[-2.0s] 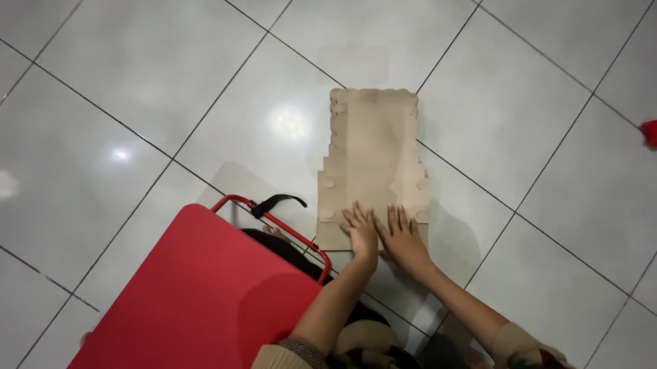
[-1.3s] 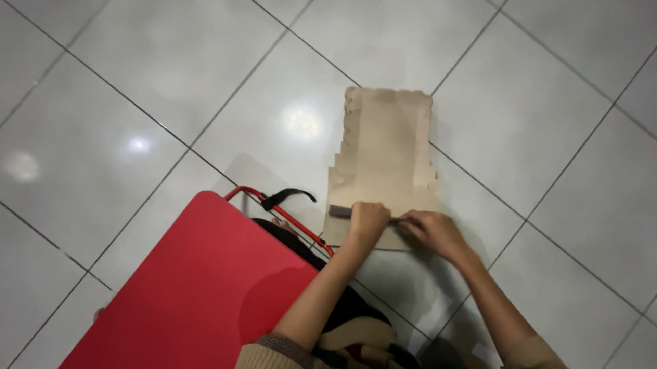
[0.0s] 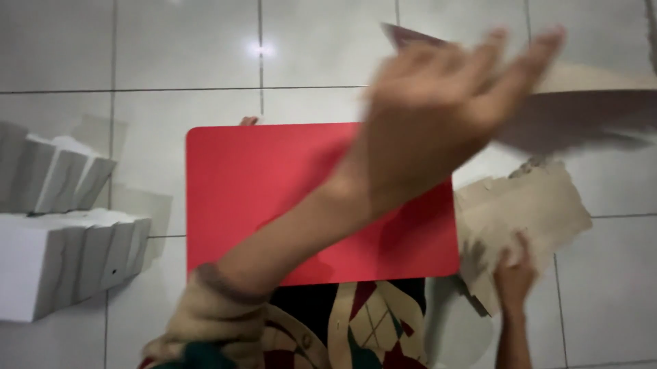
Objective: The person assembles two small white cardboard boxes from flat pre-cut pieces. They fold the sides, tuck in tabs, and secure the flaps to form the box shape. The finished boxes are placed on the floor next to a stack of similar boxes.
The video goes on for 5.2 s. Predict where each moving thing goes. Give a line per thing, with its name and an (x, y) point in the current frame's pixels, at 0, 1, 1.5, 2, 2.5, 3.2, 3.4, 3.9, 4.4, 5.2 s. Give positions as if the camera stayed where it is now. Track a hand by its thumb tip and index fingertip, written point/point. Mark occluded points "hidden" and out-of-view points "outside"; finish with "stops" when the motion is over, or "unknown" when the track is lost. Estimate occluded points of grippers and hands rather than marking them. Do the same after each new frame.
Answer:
white and brown cardboard box blank: (554, 103) (328, 190) (334, 178) (338, 170) (340, 169) (337, 178) (337, 180) (348, 177) (342, 180) (356, 182)
left hand: (516, 59)/(555, 29) (307, 273)/(325, 262) (323, 231)/(323, 202) (309, 221)/(298, 187) (302, 222)/(273, 192) (276, 224)/(250, 194) (286, 228)/(265, 197) (298, 253)/(298, 251) (272, 235)/(273, 213) (378, 300)/(358, 215)
right hand: (508, 250)/(518, 232) (365, 281)/(364, 258) (359, 227)/(349, 216) (368, 220)/(372, 191) (383, 217)/(410, 193) (397, 224)/(413, 196) (398, 224)/(415, 195) (390, 263)/(386, 256) (431, 229)/(418, 213) (347, 252)/(355, 216)

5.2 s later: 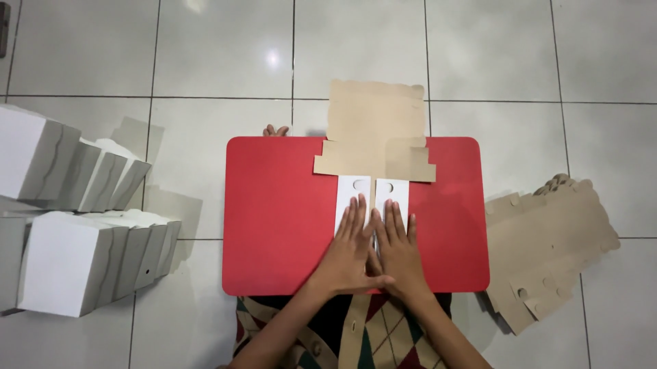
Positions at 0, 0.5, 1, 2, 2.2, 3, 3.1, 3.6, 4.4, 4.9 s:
white and brown cardboard box blank: (374, 176) (375, 179) (374, 181) (361, 179) (359, 181) (358, 182) (358, 182) (367, 185) (367, 227) (363, 239)
left hand: (397, 291)/(377, 208) (371, 287)/(346, 194) (339, 193)/(355, 188) (359, 212)/(370, 182) (363, 218)/(360, 185) (324, 219)/(298, 185) (321, 217)/(285, 185) (307, 226)/(294, 207) (341, 147)/(351, 123) (362, 185)/(356, 152)
right hand: (363, 246)/(371, 210) (394, 242)/(407, 206) (423, 207)/(405, 198) (373, 214)/(371, 185) (365, 219)/(364, 191) (391, 210)/(399, 183) (397, 210)/(416, 183) (482, 201)/(488, 187) (388, 147)/(390, 123) (372, 180)/(376, 152)

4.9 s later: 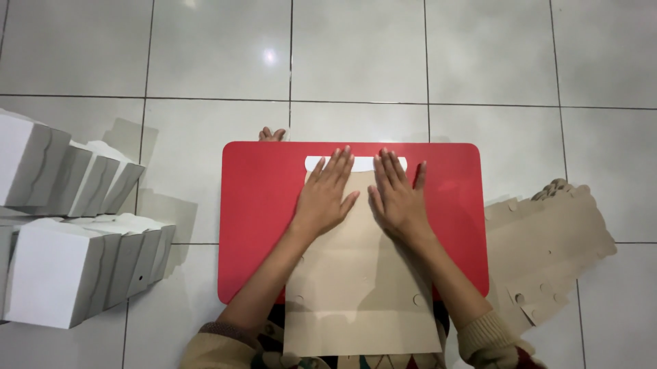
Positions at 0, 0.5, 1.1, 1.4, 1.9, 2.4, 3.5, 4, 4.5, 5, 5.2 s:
white and brown cardboard box blank: (360, 246) (360, 246) (359, 242) (359, 242) (360, 242) (361, 247) (357, 236) (353, 233) (349, 214) (346, 202) (345, 200)
left hand: (360, 191)/(354, 157) (324, 203)/(304, 170) (328, 196)/(331, 165) (355, 196)/(341, 163) (321, 196)/(303, 158) (317, 238)/(300, 204) (334, 240)/(325, 191) (273, 244)/(277, 214) (303, 271)/(299, 271) (399, 307)/(382, 283) (384, 297)/(379, 283)
right hand: (370, 186)/(374, 157) (392, 193)/(399, 169) (391, 177)/(411, 155) (364, 183)/(386, 151) (409, 194)/(427, 164) (431, 235)/(417, 214) (375, 250)/(376, 225) (430, 257)/(413, 245) (416, 260)/(414, 250) (410, 253)/(402, 246) (406, 253)/(401, 247)

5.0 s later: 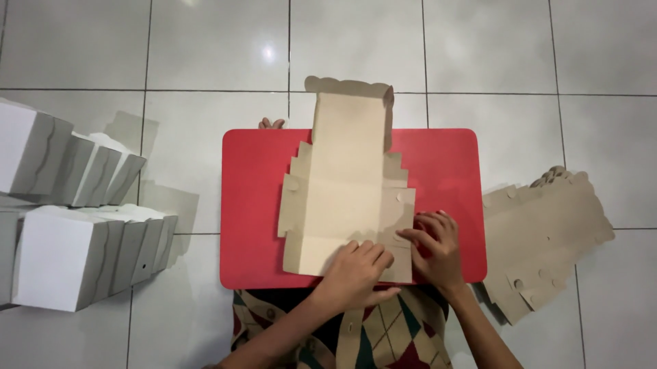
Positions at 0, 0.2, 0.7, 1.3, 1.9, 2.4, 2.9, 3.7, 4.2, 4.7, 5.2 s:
white and brown cardboard box blank: (347, 187) (346, 186) (351, 174) (345, 163) (342, 157) (342, 156) (341, 153) (346, 127) (330, 141) (325, 183) (314, 184)
left hand: (401, 289)/(384, 265) (385, 281)/(381, 267) (368, 257)/(361, 253) (363, 212)/(361, 207) (357, 210)/(361, 205) (344, 227)/(358, 209) (359, 226)/(361, 208) (365, 173)/(363, 161) (369, 168)/(360, 166) (366, 182)/(353, 177) (369, 190)/(347, 180)
right hand: (411, 237)/(403, 230) (407, 237)/(402, 230) (393, 245)/(392, 239) (375, 223)/(371, 225) (370, 215)/(369, 215) (370, 215)/(366, 215) (387, 204)/(393, 194) (395, 221)/(396, 189) (385, 204)/(410, 195) (388, 192)/(396, 198) (372, 187)/(377, 195)

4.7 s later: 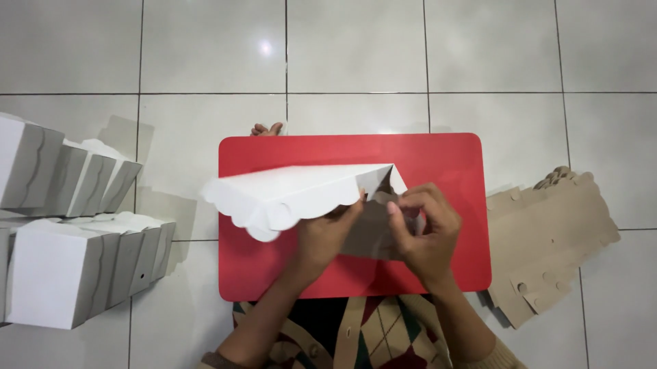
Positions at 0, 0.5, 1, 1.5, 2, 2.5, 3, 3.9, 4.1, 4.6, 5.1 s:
white and brown cardboard box blank: (323, 193) (312, 194) (316, 195) (311, 192) (319, 185) (323, 192) (318, 181) (345, 188) (344, 194) (340, 185) (344, 185)
left hand: (367, 191)/(353, 186) (370, 200)/(347, 189) (355, 199)/(350, 181) (363, 206)/(353, 179) (367, 214)/(364, 190) (369, 223)/(373, 206) (353, 209)/(354, 188) (367, 207)/(360, 177) (395, 224)/(381, 193) (408, 255)/(381, 201) (378, 232)/(375, 224)
right hand: (389, 201)/(398, 207) (373, 197)/(378, 204) (376, 199)/(379, 204) (373, 200)/(376, 202) (370, 196)/(373, 200) (378, 192)/(381, 193) (355, 230)/(382, 179) (381, 225)/(431, 176) (384, 214)/(431, 171) (397, 201)/(417, 179) (431, 180)/(427, 175)

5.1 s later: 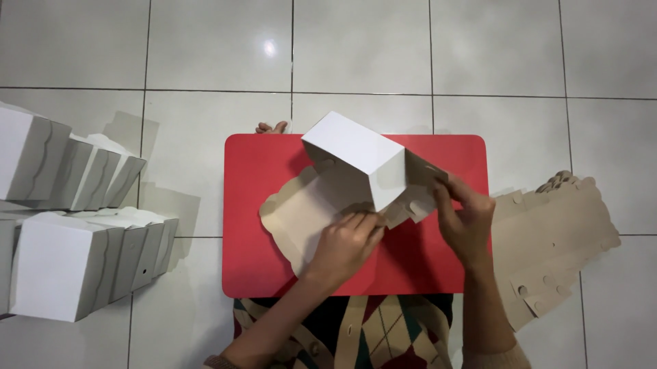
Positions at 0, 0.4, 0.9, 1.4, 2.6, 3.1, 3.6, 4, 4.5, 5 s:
white and brown cardboard box blank: (349, 184) (347, 184) (332, 183) (320, 173) (322, 171) (317, 171) (319, 172) (323, 167) (318, 172) (324, 186)
left hand: (381, 232)/(379, 224) (383, 222)/(376, 218) (388, 208)/(369, 216) (357, 195)/(344, 199) (358, 198)/(360, 188) (353, 201)/(355, 188) (357, 202)/(360, 190) (353, 218)/(355, 166) (358, 209)/(354, 201) (363, 204)/(357, 202)
right hand: (436, 180)/(432, 176) (440, 172)/(436, 161) (410, 195)/(413, 192) (392, 204)/(394, 201) (371, 203)/(373, 202) (368, 200)/(369, 198) (357, 201)/(361, 197) (353, 205)/(398, 168) (362, 203)/(380, 186) (377, 198)/(375, 191)

